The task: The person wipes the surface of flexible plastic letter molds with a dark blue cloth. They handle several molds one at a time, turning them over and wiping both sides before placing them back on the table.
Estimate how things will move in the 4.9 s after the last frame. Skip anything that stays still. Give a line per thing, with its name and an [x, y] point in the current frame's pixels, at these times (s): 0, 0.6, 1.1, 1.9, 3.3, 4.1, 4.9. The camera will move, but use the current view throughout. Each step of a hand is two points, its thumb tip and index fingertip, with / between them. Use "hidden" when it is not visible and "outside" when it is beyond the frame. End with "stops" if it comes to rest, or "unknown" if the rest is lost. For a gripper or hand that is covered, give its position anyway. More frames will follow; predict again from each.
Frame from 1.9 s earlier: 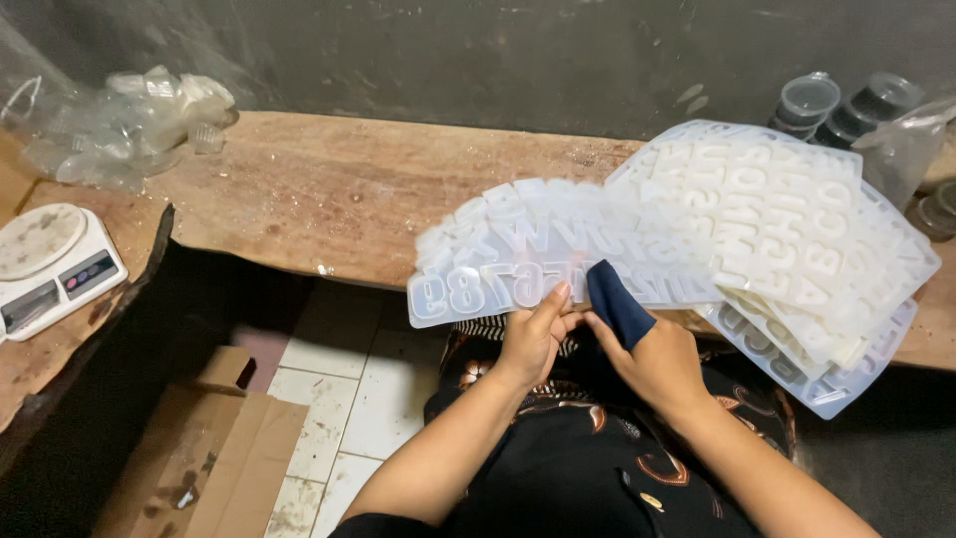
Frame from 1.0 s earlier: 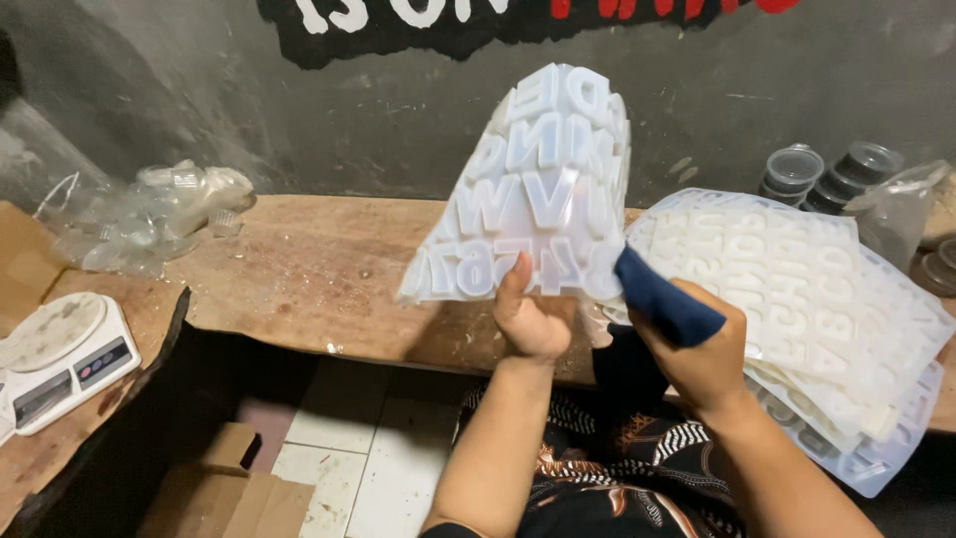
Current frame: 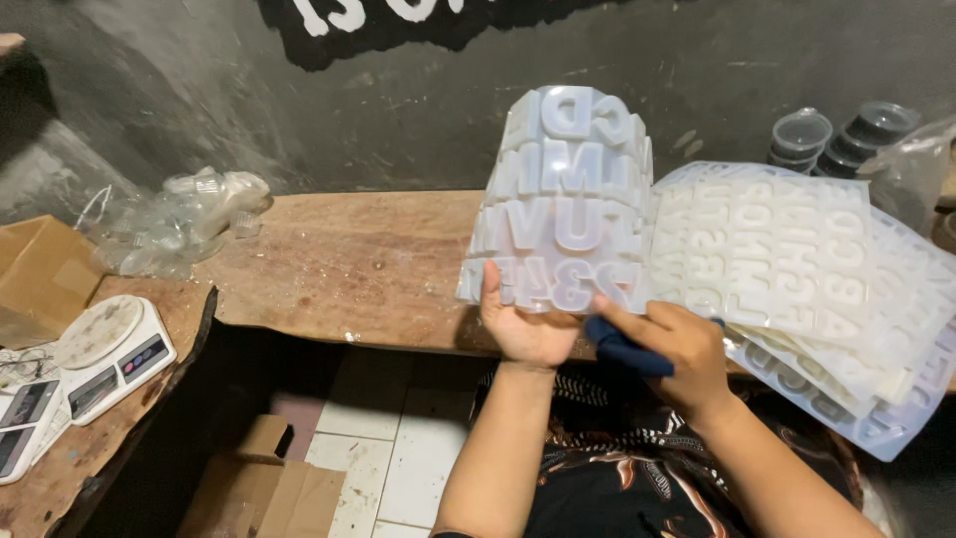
translucent silicone letter mold: [565, 202] [521, 224] [554, 220] [503, 223] [526, 277] [564, 251] [583, 254]
dark blue cloth: [624, 350] [702, 351] [648, 281] [708, 325] [629, 343] [610, 331] [632, 309]
left hand: [489, 262]/[526, 221] [471, 269]/[506, 228] [496, 276]/[526, 237] [473, 284]/[497, 234] [544, 292]/[560, 280] [530, 283]/[572, 266] [543, 269]/[553, 250]
right hand: [618, 338]/[600, 302] [740, 269]/[730, 305] [586, 319]/[580, 307] [742, 314]/[751, 299] [627, 344]/[617, 322] [612, 393]/[580, 352] [641, 324]/[610, 309]

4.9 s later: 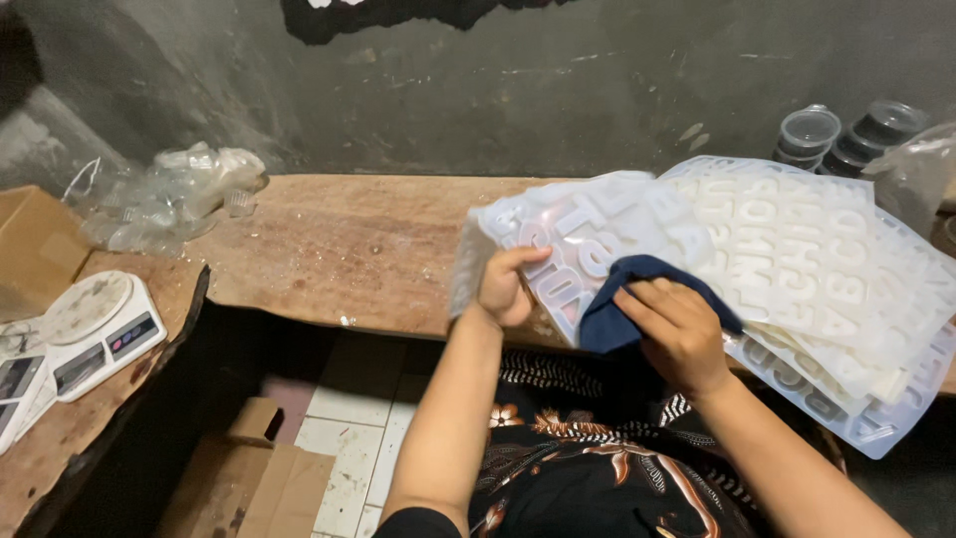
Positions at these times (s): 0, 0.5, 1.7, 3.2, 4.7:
translucent silicone letter mold: [586, 239] [584, 259] [575, 262] [545, 256] [698, 318]
dark blue cloth: [635, 296] [602, 344] [570, 376] [657, 354] [751, 199]
left hand: [544, 253]/[555, 235] [519, 278]/[559, 264] [511, 321]/[529, 274] [467, 309]/[502, 244] [665, 267]/[667, 246]
right hand: [643, 312]/[612, 295] [612, 352]/[611, 348] [604, 389]/[556, 353] [703, 291]/[690, 288] [776, 205]/[736, 174]

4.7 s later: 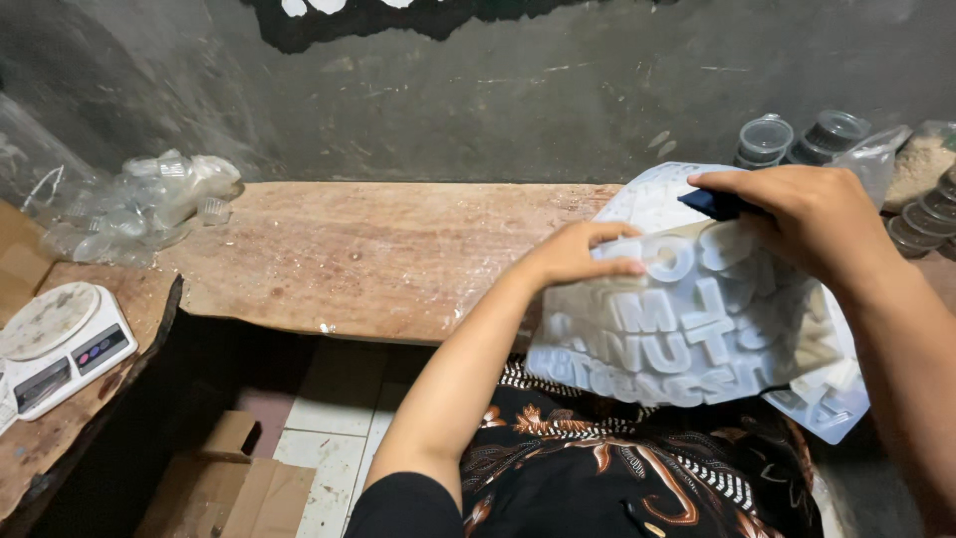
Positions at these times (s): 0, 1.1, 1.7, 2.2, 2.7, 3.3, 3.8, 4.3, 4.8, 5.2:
translucent silicone letter mold: [672, 317] [563, 339] [557, 336] [531, 358] [535, 344] [544, 369] [550, 370] [552, 371] [541, 392] [542, 387]
dark blue cloth: [717, 203] hidden [780, 284] [614, 329] [619, 342] [614, 357] [617, 349] [633, 374] [605, 281] [603, 303]
left hand: [640, 269]/[641, 249] [551, 269]/[547, 286] [544, 265]/[542, 283] [547, 266]/[546, 283] [546, 278]/[540, 297] [556, 284]/[546, 307] [558, 286]/[554, 310] [541, 281]/[542, 315] [547, 281]/[545, 331] [549, 279]/[551, 319]

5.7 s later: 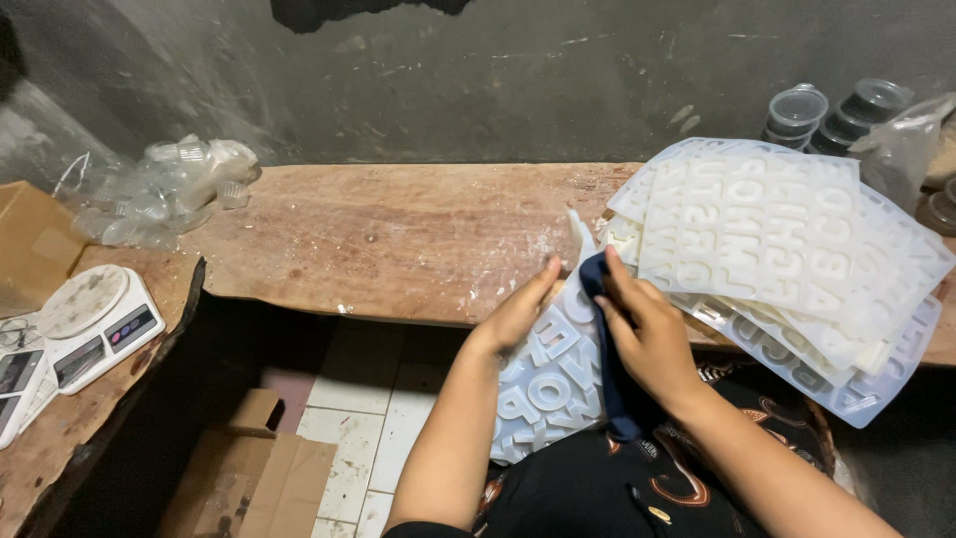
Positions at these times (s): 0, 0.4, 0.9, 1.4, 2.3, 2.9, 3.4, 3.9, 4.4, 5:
translucent silicone letter mold: [553, 366] [556, 363] [564, 326] [575, 312] [553, 304] [564, 297] [579, 304] stops
dark blue cloth: [612, 351] [639, 362] [657, 338] [671, 335] [609, 364] [606, 361] [638, 364] [615, 380] [598, 297] [593, 294]
left hand: [565, 271]/[593, 306] [566, 294]/[579, 300] [534, 262]/[546, 256] [534, 254]/[547, 241] [556, 274]/[569, 254] [557, 280]/[573, 263] [536, 267]/[550, 249] [551, 272]/[549, 238] [570, 306]/[552, 231] [574, 310]/[551, 233]
right hand: [602, 305]/[607, 253] [618, 310]/[630, 270] [667, 275]/[667, 287] [678, 277]/[696, 293] [586, 292]/[585, 278] [611, 288]/[602, 292] [670, 271]/[659, 267] [626, 324]/[606, 287] [598, 324]/[584, 289] [595, 323]/[583, 291]

